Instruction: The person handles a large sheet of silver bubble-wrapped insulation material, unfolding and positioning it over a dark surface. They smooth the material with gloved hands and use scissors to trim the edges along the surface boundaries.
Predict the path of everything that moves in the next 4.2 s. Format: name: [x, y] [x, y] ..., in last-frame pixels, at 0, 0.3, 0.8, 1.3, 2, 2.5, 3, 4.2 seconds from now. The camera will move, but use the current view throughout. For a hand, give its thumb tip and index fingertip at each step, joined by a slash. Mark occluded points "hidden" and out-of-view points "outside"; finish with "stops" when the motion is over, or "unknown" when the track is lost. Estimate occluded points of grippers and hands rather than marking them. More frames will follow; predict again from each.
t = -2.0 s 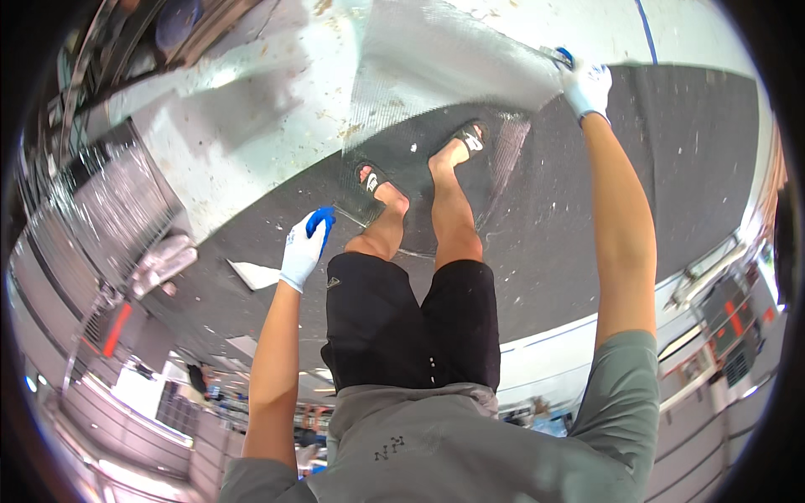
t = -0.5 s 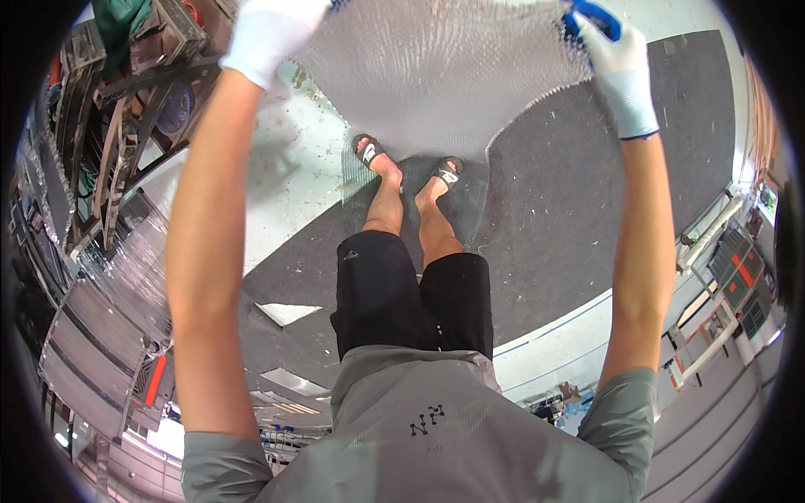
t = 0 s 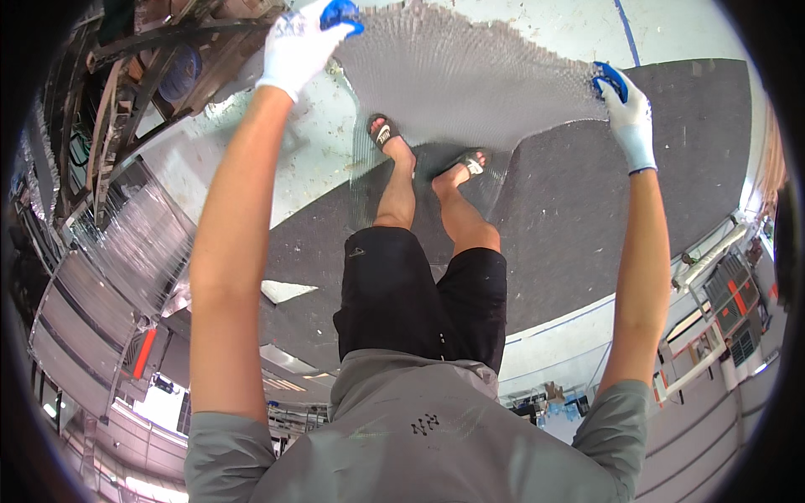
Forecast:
silver honeycomb mesh sheet: [447, 107] [464, 110] [476, 93] [466, 91] [480, 93] [462, 122] [462, 122] [479, 71]
left hand: [352, 24]/[344, 12] [370, 4]/outside outside outside [440, 360]/[431, 367] [527, 249]/[516, 244] [473, 149]/[456, 153] [446, 156]/[432, 155]
right hand: [598, 83]/[599, 68] [611, 97]/[615, 81] [662, 41]/[658, 33] [628, 60]/[628, 49] [565, 2]/outside [586, 115]/[582, 96] [520, 40]/[503, 18] [503, 2]/outside

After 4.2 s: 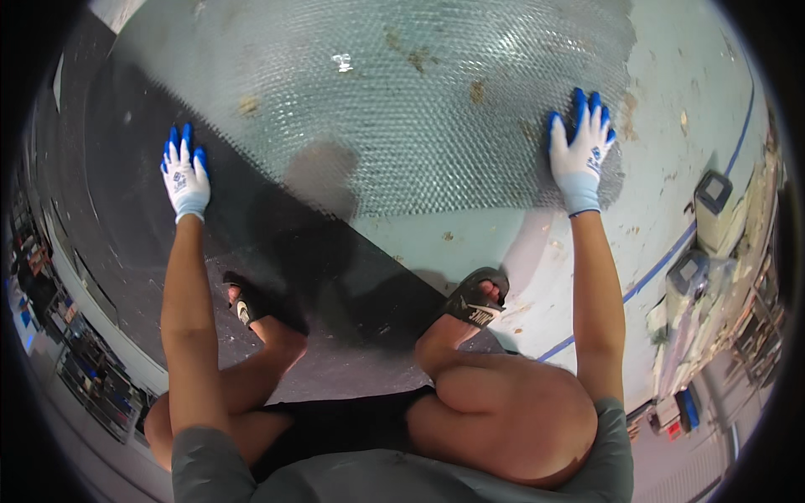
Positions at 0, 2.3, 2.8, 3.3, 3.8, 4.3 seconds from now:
silver honeycomb mesh sheet: [352, 94] [300, 35] [263, 84] [319, 2] outside outside
left hand: [198, 149]/[188, 125] [250, 73]/[234, 46] [230, 2]/outside outside [203, 20]/[193, 3] [198, 28]/[189, 11]
right hand: [554, 119]/[581, 92] [630, 46]/[644, 37] outside [646, 23]/[668, 42] [657, 30]/[675, 42] [669, 41]/[678, 51]

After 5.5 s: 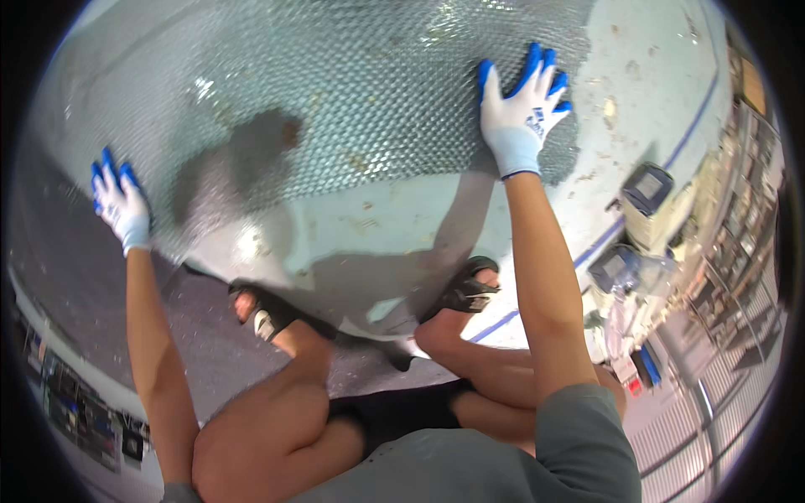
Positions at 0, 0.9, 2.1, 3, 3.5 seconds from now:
silver honeycomb mesh sheet: [270, 82] [215, 118] hidden hidden hidden
left hand: [121, 166]/[102, 151] [185, 258]/[158, 237] [269, 479]/[271, 467] [272, 476]/[279, 470] [174, 440]/[181, 432]
right hand: [493, 68]/[548, 47] [567, 65]/[590, 66] unknown

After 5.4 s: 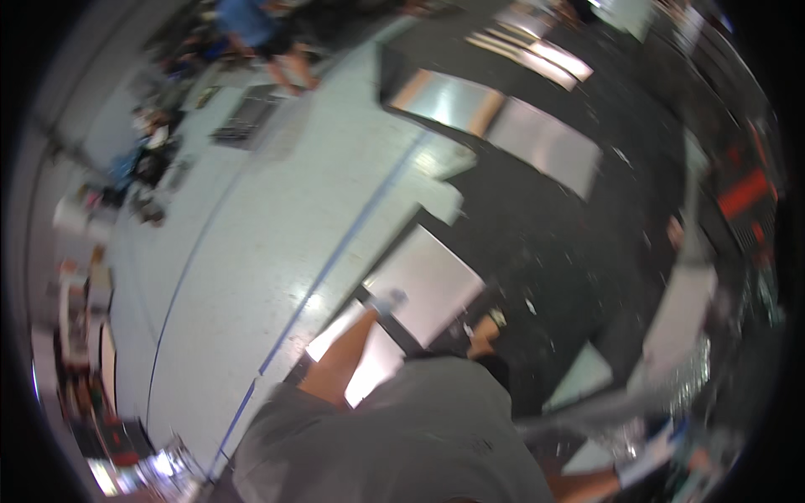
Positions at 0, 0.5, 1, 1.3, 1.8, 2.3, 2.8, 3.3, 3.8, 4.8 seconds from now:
silver honeycomb mesh sheet: [616, 415] [667, 313] [611, 243] [586, 186] [557, 123] [483, 85] [480, 81] [480, 81] [471, 97] [470, 109]
left hand: [404, 302]/[403, 302] [438, 324]/[432, 334] [409, 162]/[413, 168] [432, 117]/[435, 122] [355, 173]/[360, 179] [355, 99]/[355, 107] [359, 96]/[354, 104] [424, 118]/[420, 122] [481, 102]/[483, 106] [418, 100]/[425, 101]
right hand: [676, 414]/[689, 413] [728, 269]/[732, 267] [685, 183]/[697, 174] [648, 102]/[662, 99] [601, 38]/[617, 42] [492, 28]/[507, 27] [396, 80]/[405, 85] [462, 217]/[459, 224] [495, 226]/[493, 232] [482, 215]/[486, 214]

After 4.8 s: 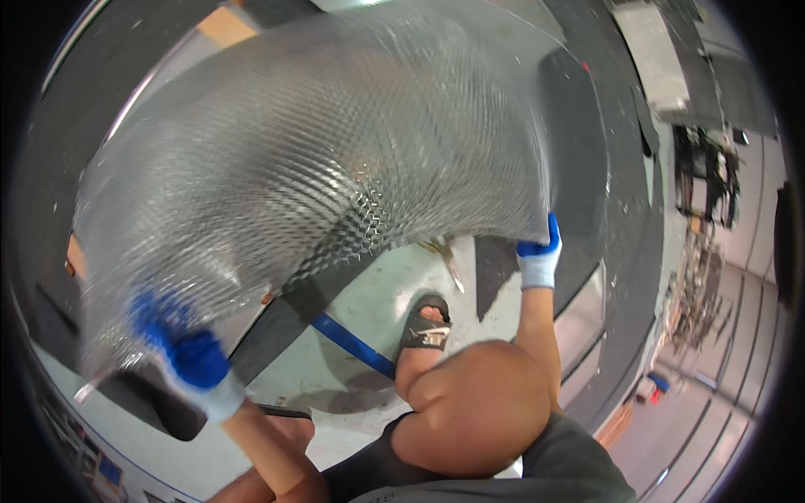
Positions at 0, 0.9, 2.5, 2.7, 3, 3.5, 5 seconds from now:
silver honeycomb mesh sheet: [346, 157] [404, 61] hidden outside [361, 38] [233, 144] [233, 144]
left hand: [159, 339]/[154, 305] [45, 329]/[35, 305] unknown
right hand: [527, 226]/[527, 215] [574, 164]/[572, 156] unknown

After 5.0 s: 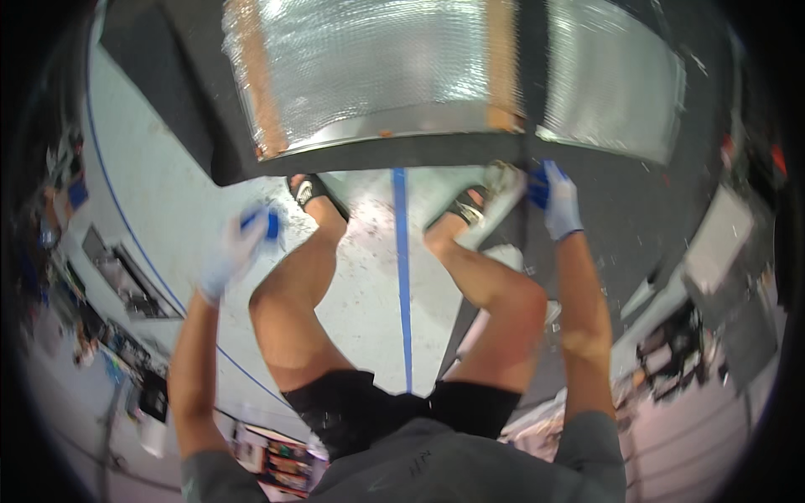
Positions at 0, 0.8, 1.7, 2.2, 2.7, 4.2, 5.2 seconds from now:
silver honeycomb mesh sheet: [459, 63] [420, 37] [409, 51] [436, 52] [433, 59] [407, 48] [387, 52]
left hand: [271, 228]/[271, 227] [264, 120]/[261, 115] [281, 65]/[271, 46] outside outside outside [317, 97]/[309, 72]
right hand: [553, 166]/[543, 169] [589, 121]/[577, 120] [446, 133]/[446, 129] [421, 124]/[418, 122] [417, 156]/[418, 149] [414, 151]/[409, 142] [394, 141]/[390, 160]

